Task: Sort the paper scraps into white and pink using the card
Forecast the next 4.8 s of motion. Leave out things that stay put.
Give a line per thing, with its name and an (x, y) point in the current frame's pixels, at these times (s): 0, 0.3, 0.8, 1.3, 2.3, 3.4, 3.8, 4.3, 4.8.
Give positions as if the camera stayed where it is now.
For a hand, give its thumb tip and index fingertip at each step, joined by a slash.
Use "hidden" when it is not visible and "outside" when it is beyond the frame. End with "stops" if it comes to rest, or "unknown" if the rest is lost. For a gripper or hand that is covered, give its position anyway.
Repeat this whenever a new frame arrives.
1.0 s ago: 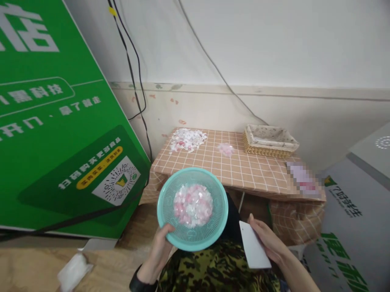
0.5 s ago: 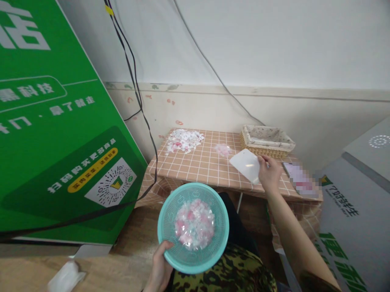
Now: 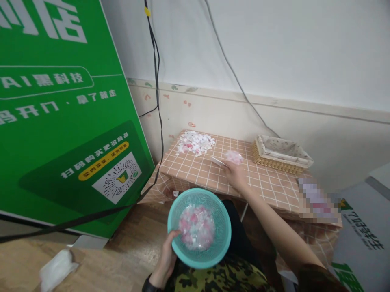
teal plastic colander basket: (199, 228) (187, 216) (186, 202) (188, 199) (190, 201) (214, 215) (210, 215) (208, 216) (204, 211)
white plastic card: (219, 162) (208, 157) (202, 161) (201, 163) (196, 184) (242, 156) (230, 156) (232, 160) (231, 164)
small pile of pink paper scraps: (233, 157) (233, 157) (233, 157) (233, 157) (233, 157) (226, 156) (221, 161) (219, 162) (217, 161)
left hand: (179, 229)/(181, 227) (170, 217)/(172, 217) (170, 201)/(171, 199) (172, 203)/(173, 196) (175, 204)/(177, 195) (198, 216)/(200, 212) (193, 218)/(195, 218) (191, 219)/(189, 215) (190, 216)/(188, 211)
right hand: (224, 167)/(219, 163) (212, 159)/(209, 159) (208, 163)/(204, 164) (206, 166)/(203, 167) (204, 183)/(200, 183) (247, 159)/(244, 164) (237, 159)/(236, 165) (238, 161)/(236, 164) (237, 165)/(236, 169)

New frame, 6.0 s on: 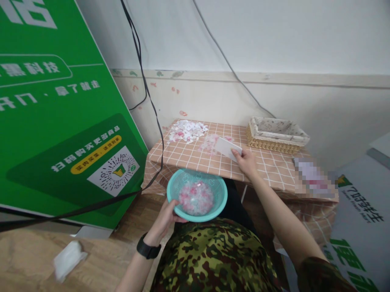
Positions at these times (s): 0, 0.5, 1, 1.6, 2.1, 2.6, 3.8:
teal plastic colander basket: (197, 195) (196, 193) (195, 193) (195, 193) (190, 190) stops
white plastic card: (227, 148) (222, 156) (216, 155) (207, 173) (210, 148) (211, 153) (198, 167)
left hand: (180, 201)/(181, 196) (181, 199)/(180, 194) (179, 198)/(178, 195) (178, 199)/(177, 195) (174, 197)/(173, 195) stops
right hand: (232, 150)/(236, 159) (228, 158)/(234, 167) (223, 158)/(226, 167) (215, 175)/(216, 180) (216, 151)/(218, 157) (216, 156)/(219, 163) (205, 169)/(204, 172)

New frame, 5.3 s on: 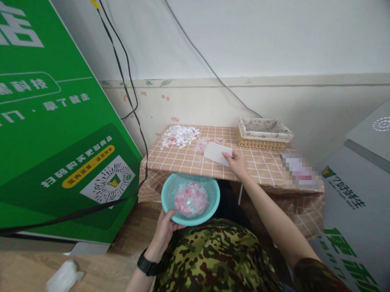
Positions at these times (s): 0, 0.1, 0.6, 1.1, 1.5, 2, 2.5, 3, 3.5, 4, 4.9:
white plastic card: (218, 153) (220, 152) (215, 157) (213, 162) (212, 168) (215, 157) (205, 160) (220, 148) (230, 145) (236, 146) (221, 152)
left hand: (177, 209)/(175, 202) (177, 209)/(174, 202) (175, 210)/(172, 205) (172, 208)/(172, 204) (173, 207)/(172, 202) (172, 207)/(171, 202) stops
right hand: (224, 153)/(223, 155) (225, 151)/(226, 149) (219, 156)/(220, 147) (217, 160)/(216, 152) (217, 167)/(215, 158) (220, 153)/(222, 149) (211, 156)/(211, 151) (225, 146)/(227, 142) (236, 144)/(238, 140) (241, 144)/(243, 140) (225, 149)/(228, 145)

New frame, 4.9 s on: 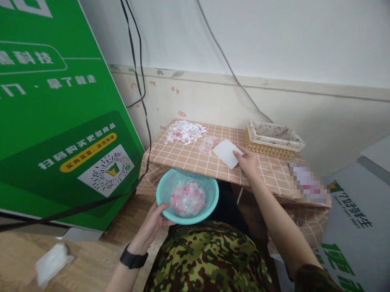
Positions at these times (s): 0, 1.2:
white plastic card: (228, 153) (220, 158)
right hand: (234, 151)/(236, 147) (228, 154)/(228, 150)

